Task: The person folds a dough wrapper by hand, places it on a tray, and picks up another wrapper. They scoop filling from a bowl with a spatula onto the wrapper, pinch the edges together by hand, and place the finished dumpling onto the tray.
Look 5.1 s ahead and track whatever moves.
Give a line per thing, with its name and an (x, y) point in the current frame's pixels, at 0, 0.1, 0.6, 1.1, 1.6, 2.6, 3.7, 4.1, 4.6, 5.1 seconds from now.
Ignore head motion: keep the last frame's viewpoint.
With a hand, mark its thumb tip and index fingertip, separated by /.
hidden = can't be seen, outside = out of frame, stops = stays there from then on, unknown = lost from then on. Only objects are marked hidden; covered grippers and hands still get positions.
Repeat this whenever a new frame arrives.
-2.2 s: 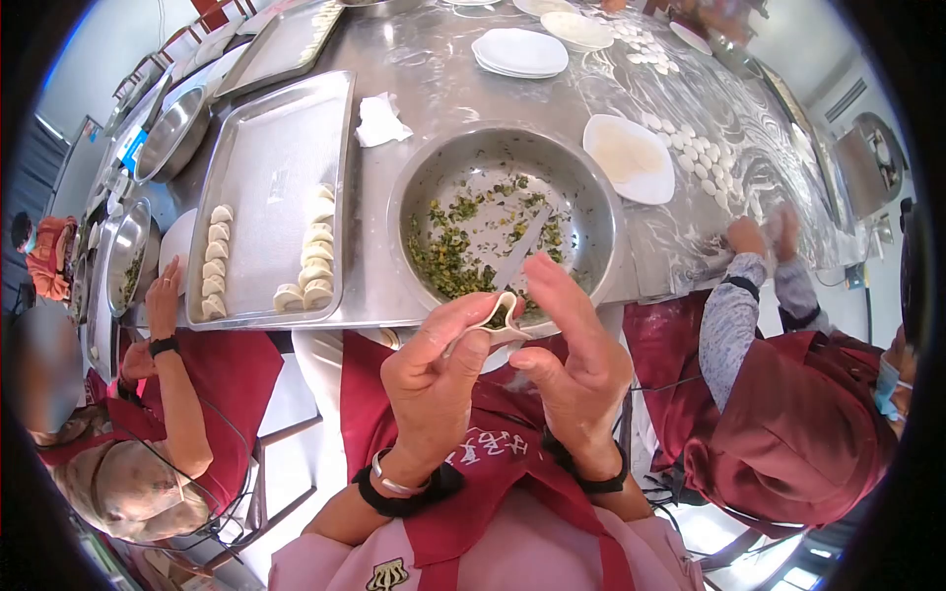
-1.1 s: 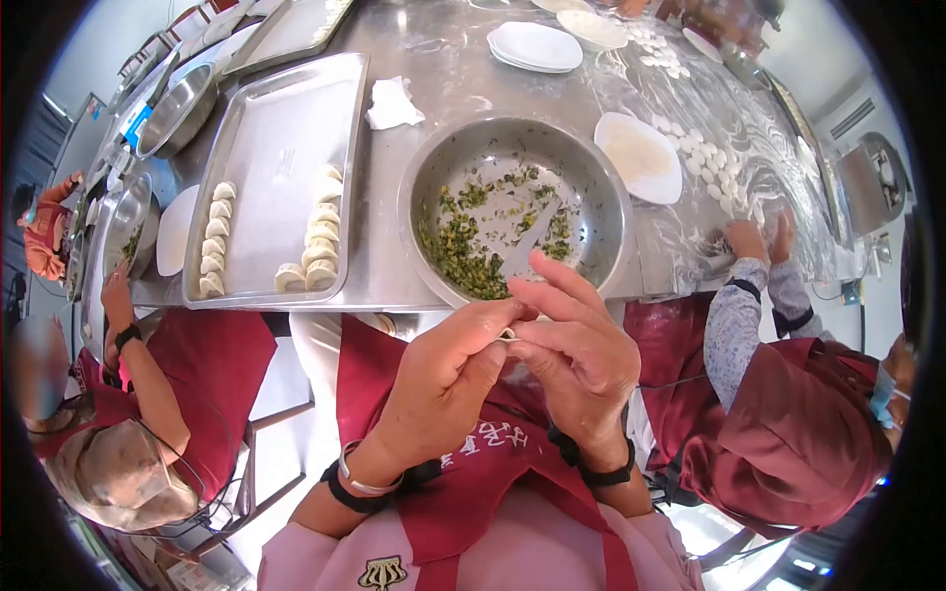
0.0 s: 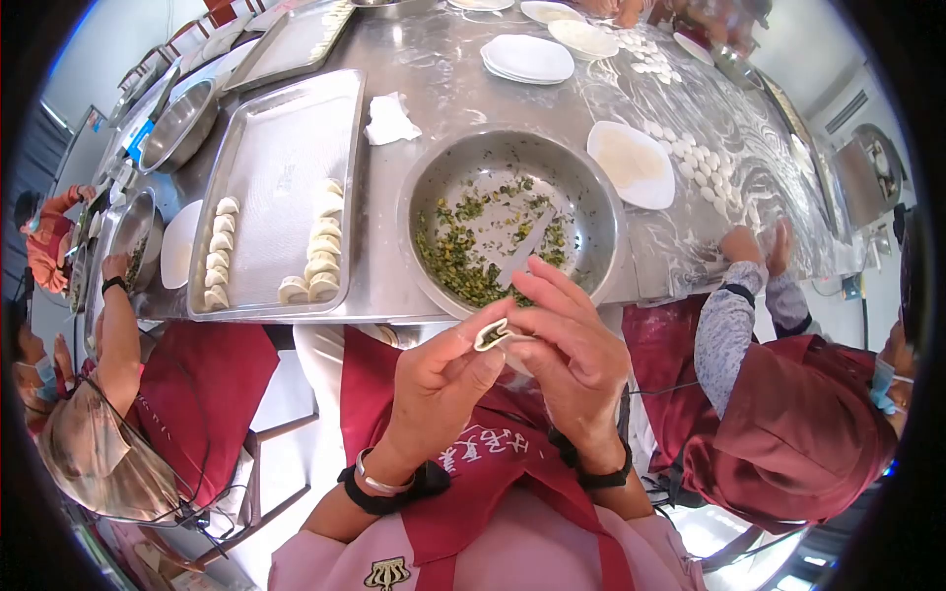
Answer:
folded dumpling: (495, 335) (495, 338) (496, 351) (506, 382) (498, 356) (506, 343) (475, 386) (472, 397) (478, 363) (478, 372)
left hand: (500, 356)/(504, 304) (496, 354)/(499, 304) (495, 368)/(497, 294) (509, 380)/(502, 302) (510, 372)/(508, 325) (476, 339)/(508, 296) (449, 346)/(513, 346) (459, 363)/(512, 349) (482, 374)/(482, 324) (478, 380)/(484, 343)
right hand: (508, 342)/(516, 310) (502, 350)/(509, 311) (493, 364)/(500, 327) (489, 382)/(490, 350) (483, 366)/(482, 325) (507, 348)/(522, 312) (480, 402)/(477, 371) (481, 394)/(477, 379) (476, 363)/(477, 343) (473, 364)/(474, 350)

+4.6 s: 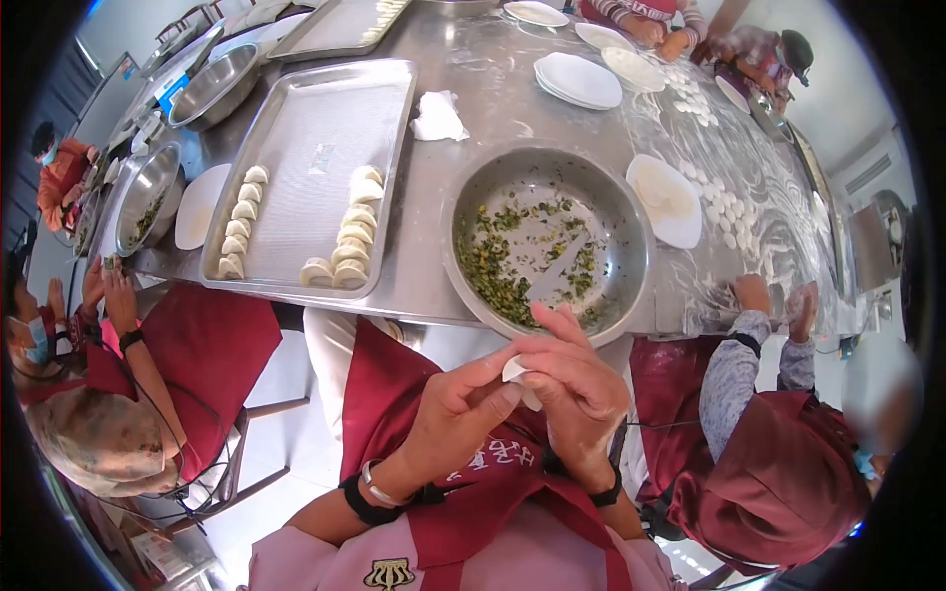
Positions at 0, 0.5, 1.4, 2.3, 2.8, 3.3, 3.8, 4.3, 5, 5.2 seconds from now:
folded dumpling: (519, 377) (518, 385) (499, 383) (504, 374) (496, 364) (509, 361) (507, 383) (504, 405) (503, 388) (503, 383)
left hand: (519, 388)/(524, 338) (516, 393)/(524, 357) (520, 404)/(525, 345) (493, 360)/(530, 337) (481, 342)/(519, 321) (486, 346)/(527, 329) (495, 372)/(527, 349) (485, 353)/(534, 363) (539, 422)/(548, 381) (500, 392)/(524, 354)
right hand: (520, 377)/(524, 357) (516, 377)/(520, 364) (497, 393)/(500, 358) (493, 389)/(503, 332) (490, 360)/(507, 310) (500, 379)/(502, 332) (497, 390)/(501, 366) (508, 394)/(510, 384) (506, 396)/(525, 356) (489, 407)/(506, 357)

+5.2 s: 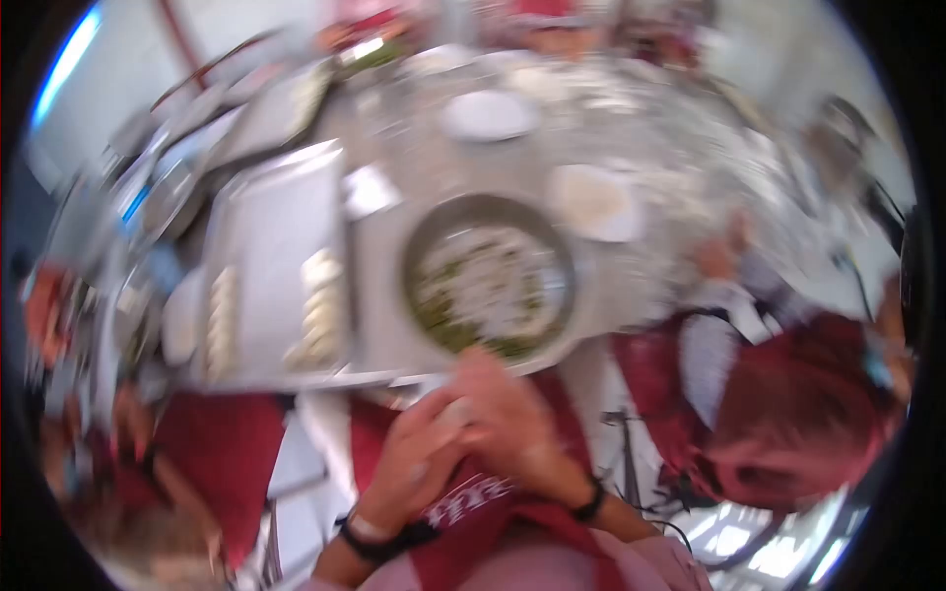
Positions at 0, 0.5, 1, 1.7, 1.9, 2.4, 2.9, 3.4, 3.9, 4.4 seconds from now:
folded dumpling: (461, 411) (272, 333) (295, 332) stops
large steel bowl of green filling: (489, 281) (489, 281) (489, 281) (489, 281) (489, 281) (489, 281) (471, 275) (454, 270) stops
left hand: (453, 418)/(474, 382) (274, 337)/(279, 316) (292, 336)/(297, 319) (299, 345)/(304, 328) (287, 331)/(281, 311) (390, 369)/(368, 335) unknown
right hand: (457, 434)/(457, 388) (505, 384)/(500, 369) (523, 378)/(510, 366) (571, 348)/(558, 330) (561, 351)/(556, 320) (588, 322)/(599, 303) unknown

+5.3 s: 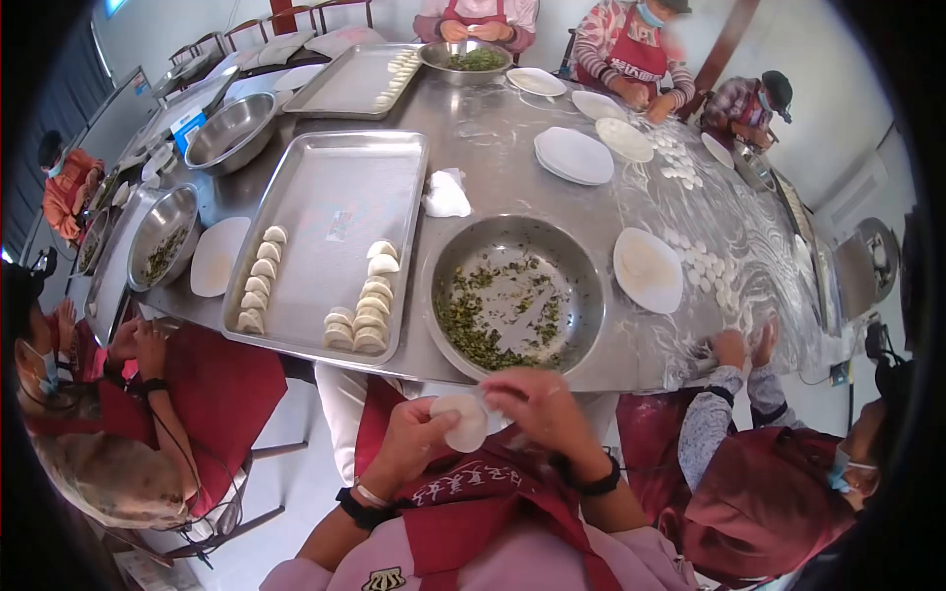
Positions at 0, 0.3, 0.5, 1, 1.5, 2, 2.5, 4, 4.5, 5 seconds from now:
round dough wrapper: (460, 421) (449, 427) (439, 428) (423, 386) (418, 380) (424, 399) (465, 392) (486, 351) (463, 359) (450, 365)
flat metal spatula: (526, 318) (521, 321) (530, 315) (521, 334) (497, 341) (502, 351) (570, 355) (543, 366) (594, 334) (524, 340)
left hand: (453, 413)/(465, 406) (444, 419)/(456, 410) (436, 419)/(447, 409) (420, 381)/(430, 367) (426, 367)/(441, 351) (437, 380)/(456, 373) (462, 383)/(479, 373) (451, 327)/(488, 322) (431, 339)/(464, 330) (420, 346)/(450, 337)
right hand: (493, 391)/(493, 378) (547, 304)/(544, 303) (546, 297)/(544, 296) (554, 324)/(555, 316) (520, 334)/(519, 329) (526, 341)/(525, 338) (598, 330)/(599, 334) (561, 369)/(557, 354) (620, 323)/(618, 320) (552, 330)/(546, 332)

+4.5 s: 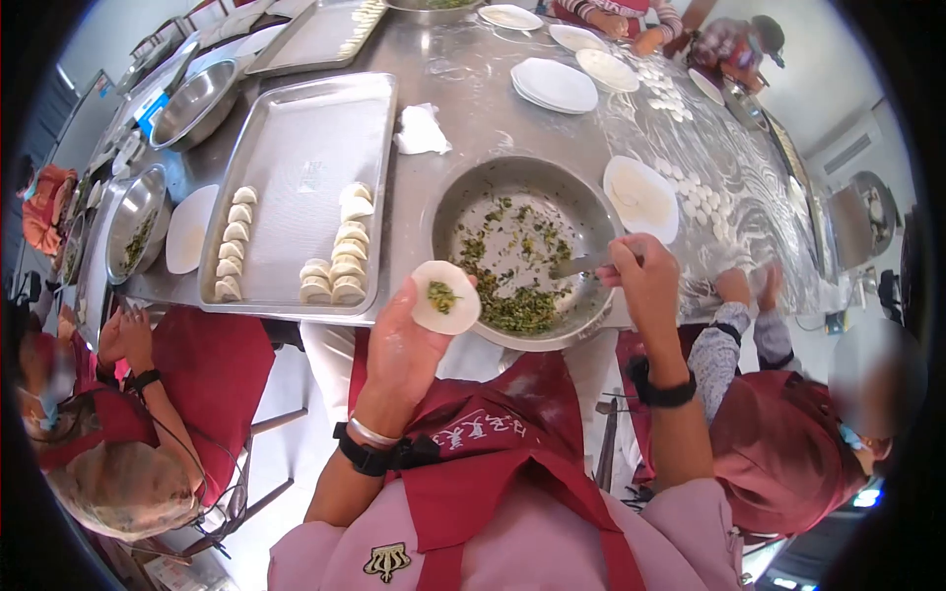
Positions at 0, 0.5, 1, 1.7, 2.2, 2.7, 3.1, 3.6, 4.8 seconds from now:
round dough wrapper: (442, 297) (430, 305) (438, 295) (423, 290) (419, 294) (461, 266) (453, 264) (409, 278) (477, 293)
flat metal spatula: (588, 263) (513, 274) (524, 259) (562, 264) (507, 267) (528, 265) (544, 298) (506, 271) (535, 303)
left hand: (407, 278)/(443, 266) (395, 288)/(429, 275) (402, 279)/(437, 265) (389, 274)/(422, 261) (383, 276)/(417, 263) (423, 243)/(459, 235) (415, 241)/(452, 233) (371, 256)/(410, 249) (448, 266)/(486, 264)
right hand: (617, 249)/(614, 247) (543, 262)/(535, 265) (569, 250)/(555, 252) (586, 247)/(581, 251) (540, 260)/(530, 261) (573, 278)/(565, 270) (576, 299)/(570, 286) (538, 259)/(531, 259) (588, 290)/(573, 289)

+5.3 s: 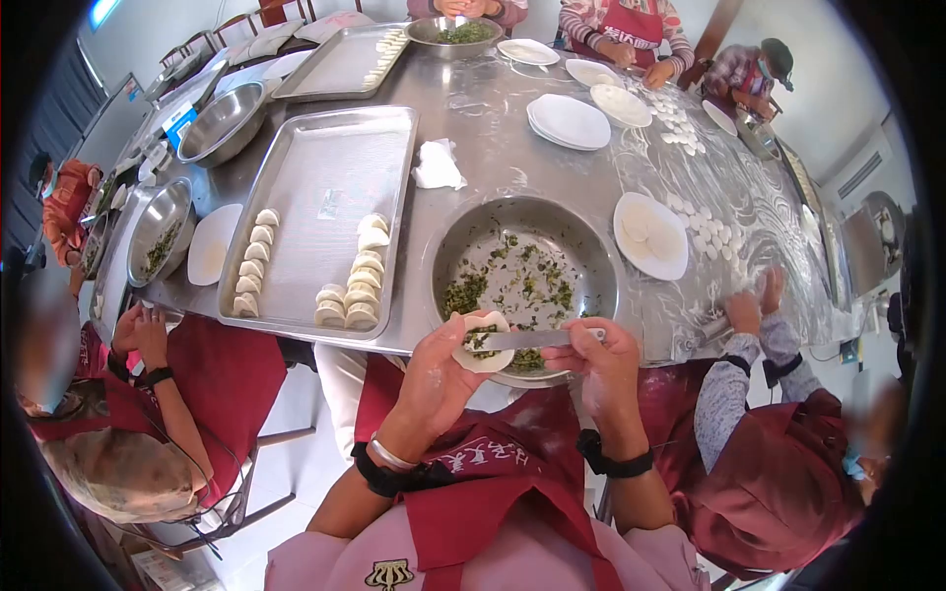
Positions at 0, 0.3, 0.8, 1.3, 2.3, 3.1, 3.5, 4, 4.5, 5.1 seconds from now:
round dough wrapper: (483, 341) (460, 330) (493, 343) (513, 361) (533, 337) (537, 355) (533, 365) (527, 371) (526, 369) (525, 361)
flat metal spatula: (535, 338) (564, 333) (525, 374) hidden hidden hidden hidden hidden hidden hidden
left hand: (457, 317)/(491, 313) (432, 308)/(468, 304) (466, 320)/(501, 314) (528, 372)/(533, 335) (531, 356)/(524, 313) (535, 366)/(531, 322) (531, 375)/(537, 340) (526, 380)/(538, 348) (535, 383)/(533, 329) (523, 375)/(523, 327)
right hand: (582, 325)/(570, 324) (600, 338)/(594, 331) (524, 393)/(533, 362) (531, 362)/(538, 349) (545, 352)/(552, 330) (545, 364)/(553, 341) (544, 367)/(554, 345) (537, 375)/(547, 356) (544, 370)/(549, 352) (537, 365)/(546, 349)

